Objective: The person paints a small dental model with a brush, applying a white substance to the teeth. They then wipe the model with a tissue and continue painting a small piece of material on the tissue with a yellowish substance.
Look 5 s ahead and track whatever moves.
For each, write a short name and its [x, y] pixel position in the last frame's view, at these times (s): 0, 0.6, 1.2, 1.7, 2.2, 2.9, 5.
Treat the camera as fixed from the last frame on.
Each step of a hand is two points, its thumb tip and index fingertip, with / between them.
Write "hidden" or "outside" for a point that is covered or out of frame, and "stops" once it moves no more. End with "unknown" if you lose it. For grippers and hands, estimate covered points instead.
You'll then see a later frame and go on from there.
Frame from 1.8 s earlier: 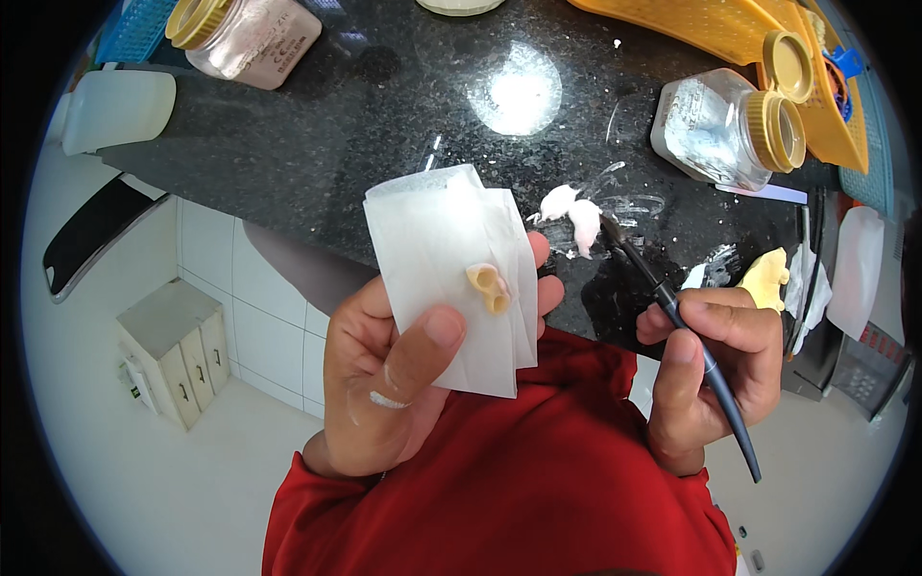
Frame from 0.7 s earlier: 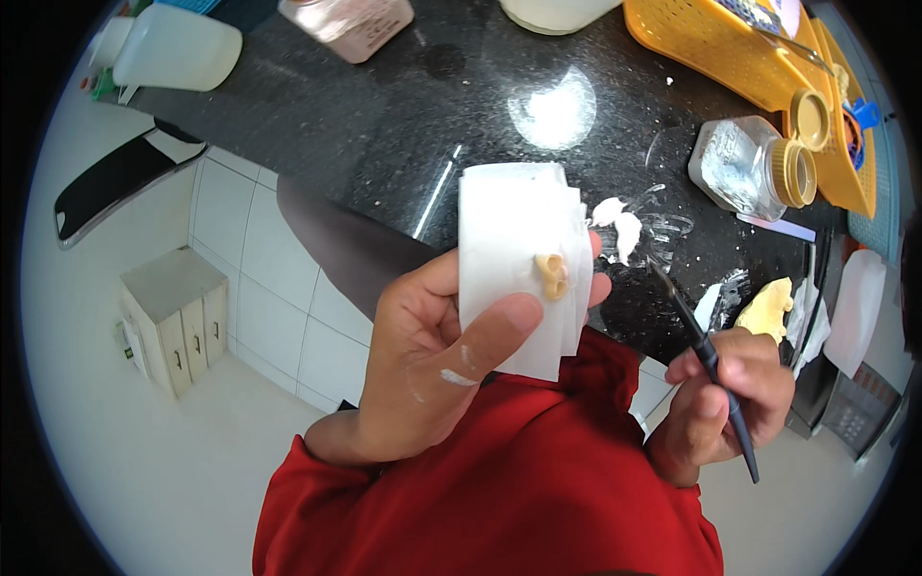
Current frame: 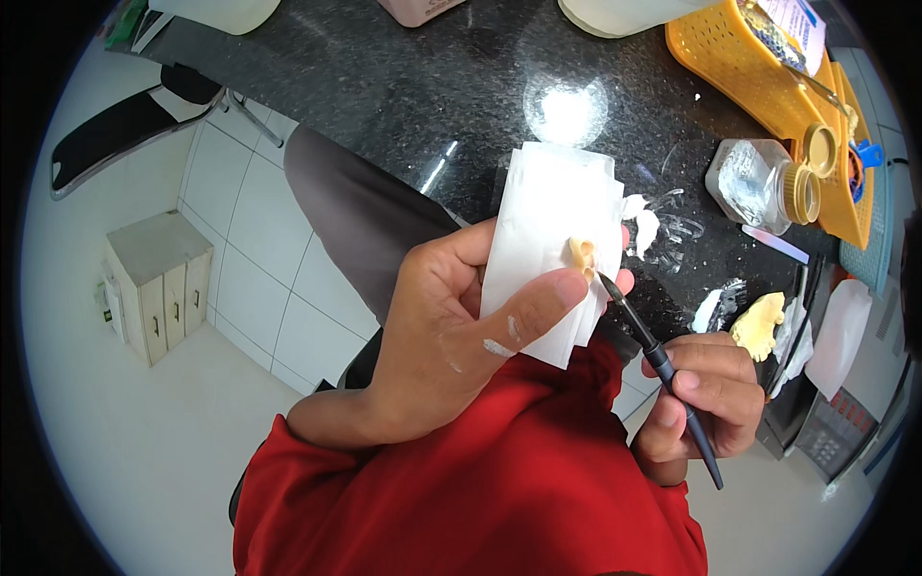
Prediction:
dark blue paintbrush: [668, 374] [667, 375] [667, 377] [764, 414] [696, 450] [729, 351] [667, 376]
small yellowish dental crown piece: [581, 255] [581, 255] [581, 256] [569, 248] [570, 237] [573, 253] [582, 260]
right hand: [646, 389]/[684, 378] [643, 388]/[679, 376] [652, 398]/[689, 382] [721, 439]/[761, 411] [657, 431]/[679, 423] [709, 329]/[731, 316] [640, 384]/[680, 379]

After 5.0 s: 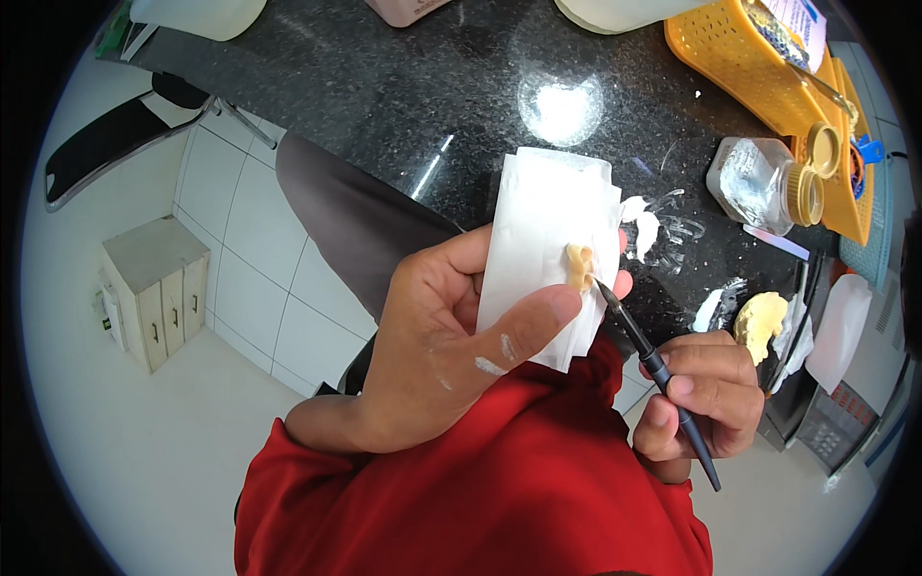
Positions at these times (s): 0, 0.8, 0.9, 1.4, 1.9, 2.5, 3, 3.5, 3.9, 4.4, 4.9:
dark blue paintbrush: [666, 380] [665, 379] [664, 379] [663, 379] [663, 379] [661, 380] [659, 381] [661, 380] [825, 385] hidden hidden
left hand: [580, 298]/[584, 229] [578, 299]/[582, 229] [576, 299]/[581, 230] [575, 300]/[580, 229] [574, 302]/[576, 229] [575, 302]/[576, 229] [574, 303]/[577, 230] [573, 302]/[574, 227] [575, 292]/[591, 229] [552, 297]/[583, 213] [562, 307]/[573, 220]
right hand: [638, 388]/[679, 383] [634, 389]/[677, 381] [633, 387]/[676, 379] [634, 384]/[675, 379] [633, 386]/[674, 380] [633, 386]/[673, 380] [630, 383]/[672, 380] [632, 385]/[671, 379] [816, 447]/[853, 405] unknown

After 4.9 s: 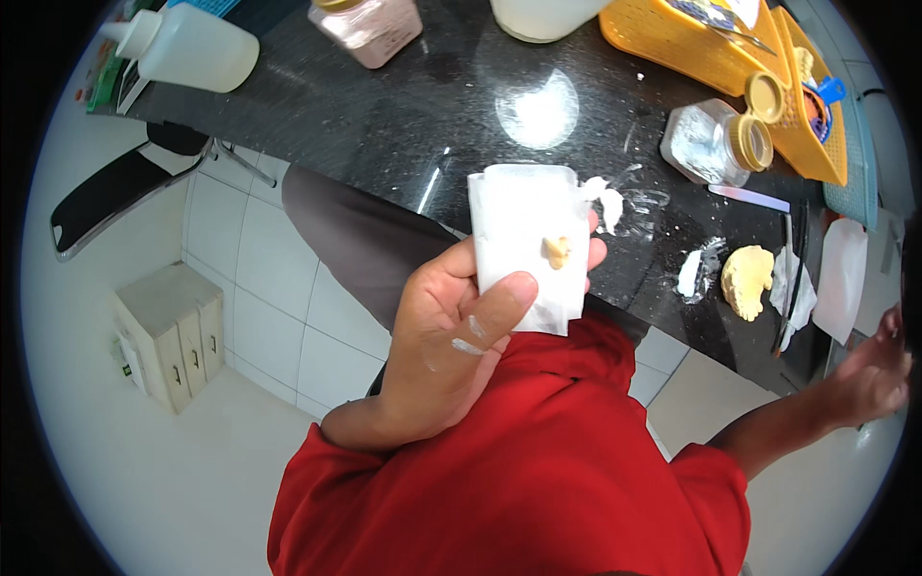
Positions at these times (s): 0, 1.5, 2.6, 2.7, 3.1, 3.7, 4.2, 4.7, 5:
left hand: [531, 270]/[544, 206] [467, 269]/[549, 206] [468, 280]/[547, 208] unknown

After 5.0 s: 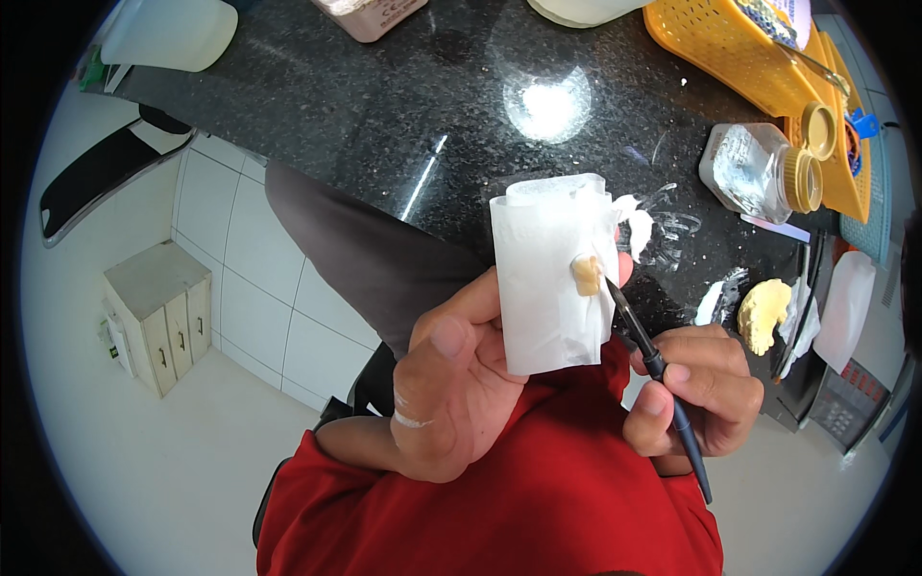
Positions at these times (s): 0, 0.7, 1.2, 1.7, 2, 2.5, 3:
dark blue paintbrush: [666, 383] [664, 385] [679, 389] [732, 368] [744, 372] [719, 347] [719, 347]
small yellowish dental crown piece: [586, 275] [586, 275] [587, 277] [579, 288] [578, 293] [565, 285] [566, 279]
right hand: [627, 375]/[675, 369] [626, 375]/[672, 371] [644, 387]/[688, 378] [700, 375]/[749, 351] [713, 356]/[744, 324] [684, 324]/[715, 306] [685, 325]/[713, 306]

